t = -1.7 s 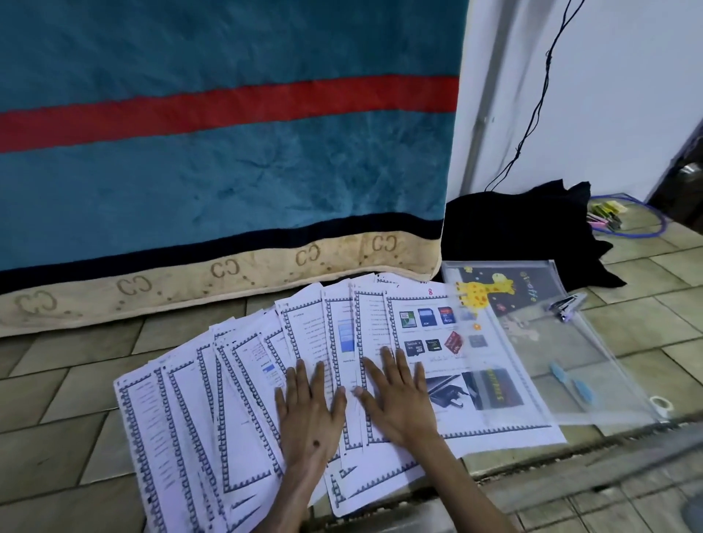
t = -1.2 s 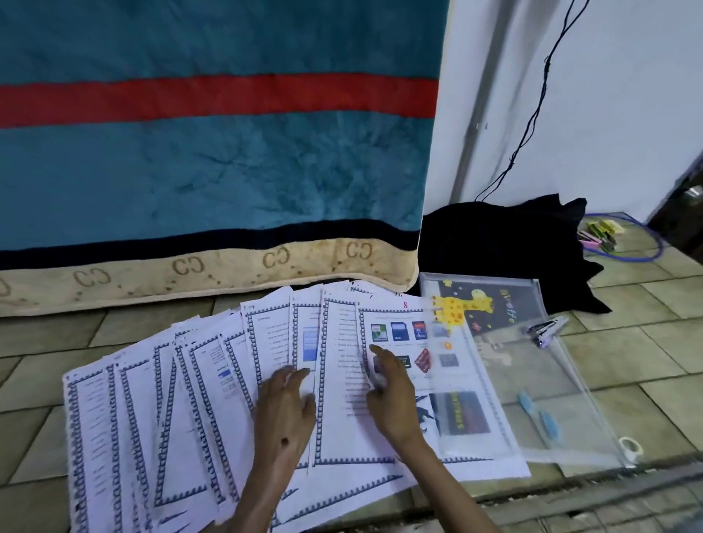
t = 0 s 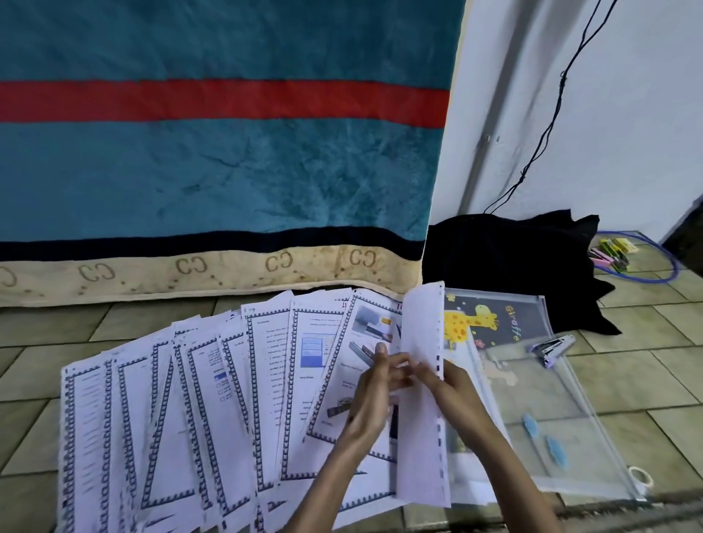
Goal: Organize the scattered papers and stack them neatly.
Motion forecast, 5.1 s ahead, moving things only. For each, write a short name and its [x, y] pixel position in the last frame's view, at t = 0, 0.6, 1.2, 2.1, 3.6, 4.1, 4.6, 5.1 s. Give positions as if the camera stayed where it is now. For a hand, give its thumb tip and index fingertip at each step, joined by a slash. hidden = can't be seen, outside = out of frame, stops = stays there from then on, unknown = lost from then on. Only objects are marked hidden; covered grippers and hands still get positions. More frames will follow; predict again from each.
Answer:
text sheet numbered 1: hidden [255, 384] [255, 384] [265, 417] [417, 388] [479, 404] [492, 399] [492, 399]
sheet with memory card pictures: [434, 396] [433, 398] [398, 403] [315, 457] [315, 457] [315, 457] [315, 457] [319, 424]
text sheet numbered 6: [417, 396] [411, 400] [380, 406] hidden hidden hidden hidden [282, 395]
sheet with card reader pictures: [357, 363] [389, 412] hidden hidden hidden hidden hidden hidden
sheet with hard disk diagram: [308, 379] [308, 379] [343, 407] hidden hidden hidden hidden hidden
left hand: [383, 343]/[417, 354] [388, 376]/[394, 371] [316, 366]/[317, 361] [257, 375]/[259, 375] [306, 377]/[305, 362] [302, 389]/[287, 363] [293, 385]/[275, 372] [279, 372]/[304, 377]
right hand: [414, 360]/[405, 361] [408, 352]/[403, 347] [392, 378]/[378, 352] [322, 386]/[327, 351] [464, 379]/[482, 348] [456, 386]/[447, 351] [376, 401]/[389, 355] [305, 393]/[324, 357]

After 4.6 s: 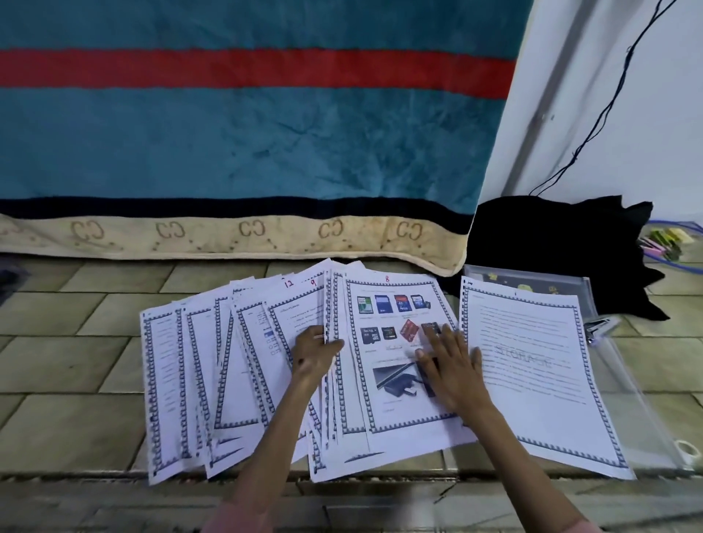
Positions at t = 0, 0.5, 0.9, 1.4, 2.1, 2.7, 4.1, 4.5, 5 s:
sheet with memory card pictures: [401, 357] [402, 345] [407, 341] [410, 342] [413, 348] [410, 349] [414, 351] [417, 354] [432, 357]
text sheet numbered 6: hidden [348, 340] [364, 336] [400, 344] [394, 343] [385, 346] hidden hidden hidden
text sheet numbered 9: [299, 324] [299, 324] [299, 324] [299, 324] [299, 324] [339, 357] hidden hidden hidden
sheet with blue bar table: hidden hidden hidden hidden hidden [263, 345] [304, 358] [312, 343] [285, 347]
left hand: [342, 340]/[324, 329] [330, 327]/[352, 334] [343, 327]/[363, 335] [337, 327]/[358, 330] [309, 316]/[358, 329] [307, 316]/[307, 307] [263, 333]/[245, 339] [271, 329]/[276, 320] [256, 360]/[263, 360]
right hand: [425, 354]/[432, 320] [355, 346]/[372, 317] [355, 329]/[367, 327] [416, 330]/[402, 307] [374, 313]/[389, 306] [381, 327]/[375, 307] [360, 338]/[348, 308] [317, 322]/[335, 325] [273, 391]/[283, 351]

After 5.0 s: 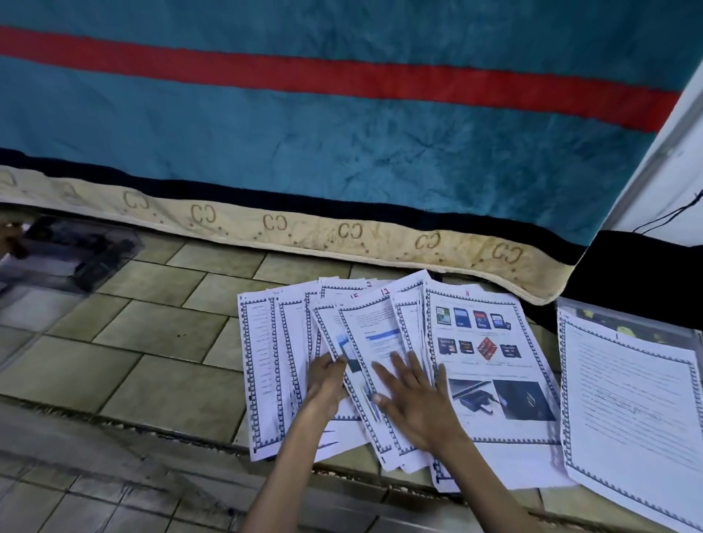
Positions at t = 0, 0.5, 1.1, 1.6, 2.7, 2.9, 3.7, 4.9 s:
text sheet numbered 1: [635, 412] [635, 412] [635, 412] [635, 412] [635, 412] [648, 430] [501, 390] [651, 421]
table sheet numbered 2: [349, 346] [349, 346] [351, 348] [314, 365] [437, 327] [493, 360] hidden hidden
sheet with blue bar table: [379, 352] [404, 348] [402, 347] [364, 331] stops
sheet with two blue photos: [346, 357] [396, 331] [393, 336] [353, 352] stops
left hand: [346, 359]/[348, 360] [362, 321]/[379, 329] [320, 331]/[315, 331] [304, 348]/[303, 340] [366, 307]/[371, 292] [422, 337]/[428, 323] [455, 343]/[469, 349] [437, 360]/[434, 347]
right hand: [377, 394]/[376, 355] [404, 367]/[413, 319] [401, 373]/[412, 318] [361, 384]/[364, 354] [492, 346]/[492, 371] [554, 396]/[588, 377] [474, 360]/[459, 387] [626, 394]/[651, 370]

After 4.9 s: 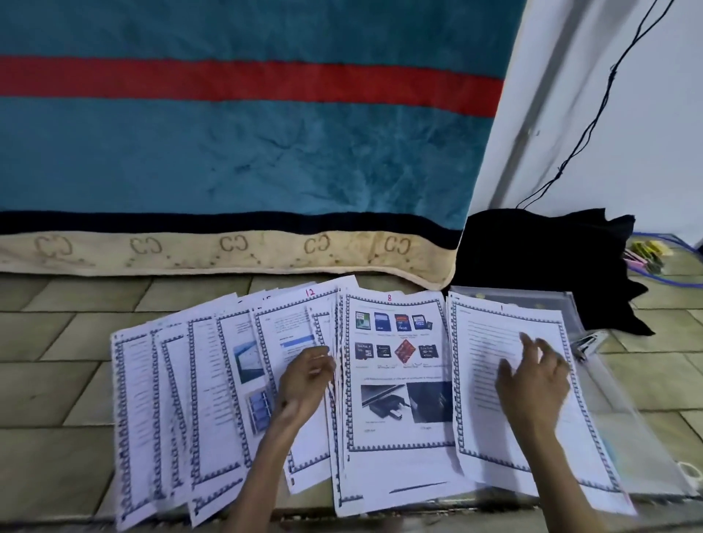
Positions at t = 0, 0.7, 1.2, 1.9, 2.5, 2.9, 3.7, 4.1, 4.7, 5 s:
text sheet numbered 1: [525, 390] [515, 380] stops
sheet with memory card pictures: [398, 385] [400, 384] [344, 377] [383, 376] [386, 373] [391, 369] [407, 364] [403, 366] stops
text sheet numbered 6: hidden hidden hidden hidden hidden hidden [348, 379] [347, 381] [376, 368] [378, 370]
left hand: [331, 369]/[330, 355] [347, 362]/[349, 358] [275, 368]/[284, 357] [307, 357]/[308, 344] [333, 356]/[343, 356] [344, 346]/[355, 348] [314, 357]/[316, 351] [311, 356]/[318, 351] [315, 323]/[347, 334] [306, 359]/[291, 341]
right hand: [507, 367]/[525, 341] [359, 356]/[351, 354] [296, 366]/[298, 346] [341, 378]/[343, 347] [354, 341]/[342, 353] [335, 363]/[348, 335] [413, 349]/[399, 306] [408, 354]/[387, 324] [376, 350]/[381, 321] [393, 351]/[372, 321]

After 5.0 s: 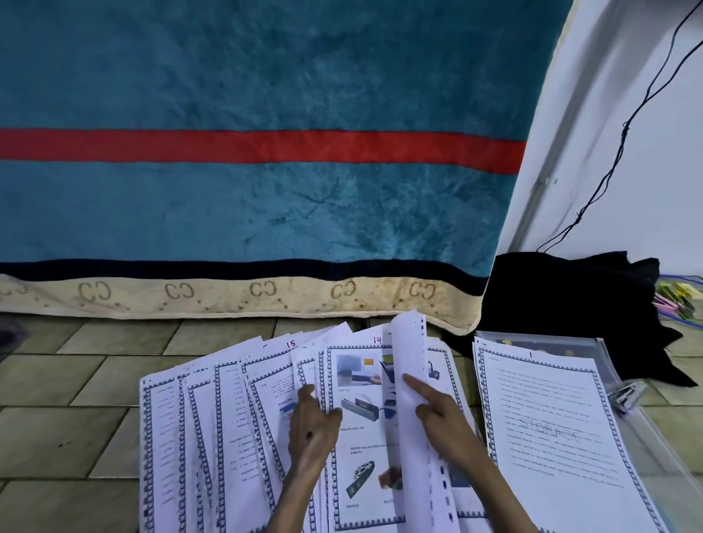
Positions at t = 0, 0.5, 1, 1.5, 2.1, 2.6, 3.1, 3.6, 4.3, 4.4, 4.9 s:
text sheet numbered 1: [555, 434] [555, 434] [555, 434] [555, 434] [555, 434] [576, 450] [581, 446] [577, 450] [584, 457] [581, 456] [539, 432]
sheet with memory card pictures: [434, 423] [427, 423] [428, 426] [428, 427] [436, 431] [428, 441] [428, 441] [428, 441] [428, 441] [428, 441] [437, 448]
sheet with card reader pictures: [366, 434] [393, 423] hidden hidden hidden hidden hidden hidden hidden hidden hidden
sheet with hard disk diagram: hidden [372, 411] [398, 426] [332, 426] [371, 431] [343, 427] [340, 428] [340, 429] [345, 426] [346, 428] [363, 426]
left hand: [335, 408]/[318, 388] [368, 384]/[378, 387] [375, 369]/[395, 384] [289, 397]/[299, 385] [368, 384]/[366, 380] [360, 394]/[342, 384] [354, 396]/[341, 389] [352, 398]/[340, 391] [357, 401]/[348, 394] [357, 400]/[349, 393] [353, 368]/[386, 395]
right hand: [425, 403]/[403, 370] [374, 412]/[371, 392] [422, 406]/[394, 380] [395, 412]/[413, 360] [434, 401]/[412, 379] [497, 423]/[500, 417] [519, 399]/[540, 437] [571, 414]/[573, 435] [616, 434]/[612, 453] [615, 432]/[611, 450] [461, 385]/[453, 400]

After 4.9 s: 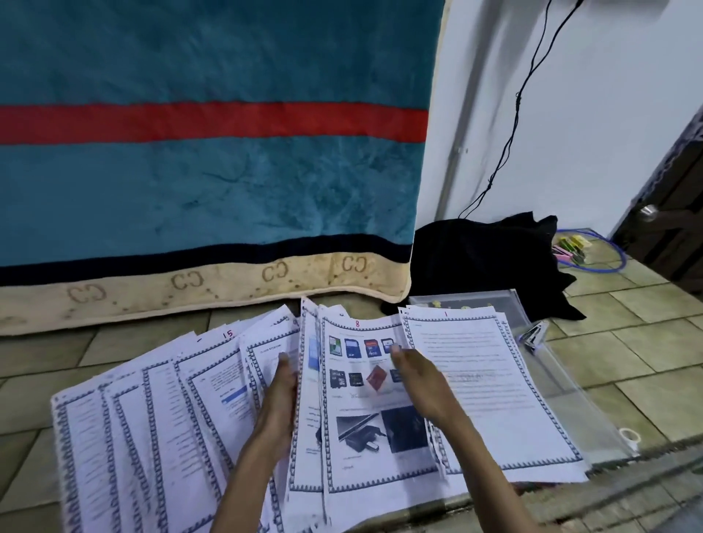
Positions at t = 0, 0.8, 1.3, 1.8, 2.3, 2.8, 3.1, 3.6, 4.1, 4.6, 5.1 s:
sheet with hard disk diagram: [308, 401] [330, 406] [342, 403] [303, 380] [306, 394] [306, 394] [306, 394] [306, 394] hidden hidden hidden
text sheet numbered 9: [269, 363] [269, 363] [289, 423] [259, 381] [264, 385] [264, 385] [264, 385] [264, 385] hidden hidden hidden
sheet with blue bar table: [223, 401] [223, 401] [223, 401] [223, 401] [223, 401] [223, 401] [223, 401] [222, 403] [285, 390] [292, 382] [287, 377]
sheet with two blue photos: hidden hidden hidden hidden [156, 402] [156, 402] [156, 402] [156, 402] [209, 439] [229, 406] [255, 386]
bordered sheet with text list: [83, 462] [83, 462] [83, 462] [83, 462] [83, 462] [18, 474] [52, 497] [77, 496] [73, 501] stops
left hand: [287, 346]/[325, 367] [278, 354]/[317, 366] [238, 361]/[259, 369] [197, 368]/[261, 372] [171, 420]/[149, 407] [89, 490]/[64, 474] [84, 480]/[97, 472] [87, 491]/[88, 486] [198, 444]/[202, 433] [228, 410]/[232, 405] [212, 398]/[232, 394]
right hand: [388, 345]/[386, 361] [310, 385]/[314, 378] [335, 370]/[333, 335] [266, 421]/[257, 429] [215, 476]/[211, 439] [169, 488]/[170, 453] [174, 490]/[191, 456] [162, 476]/[180, 443] [299, 376]/[293, 363] [292, 383]/[286, 373] [283, 390]/[287, 396]

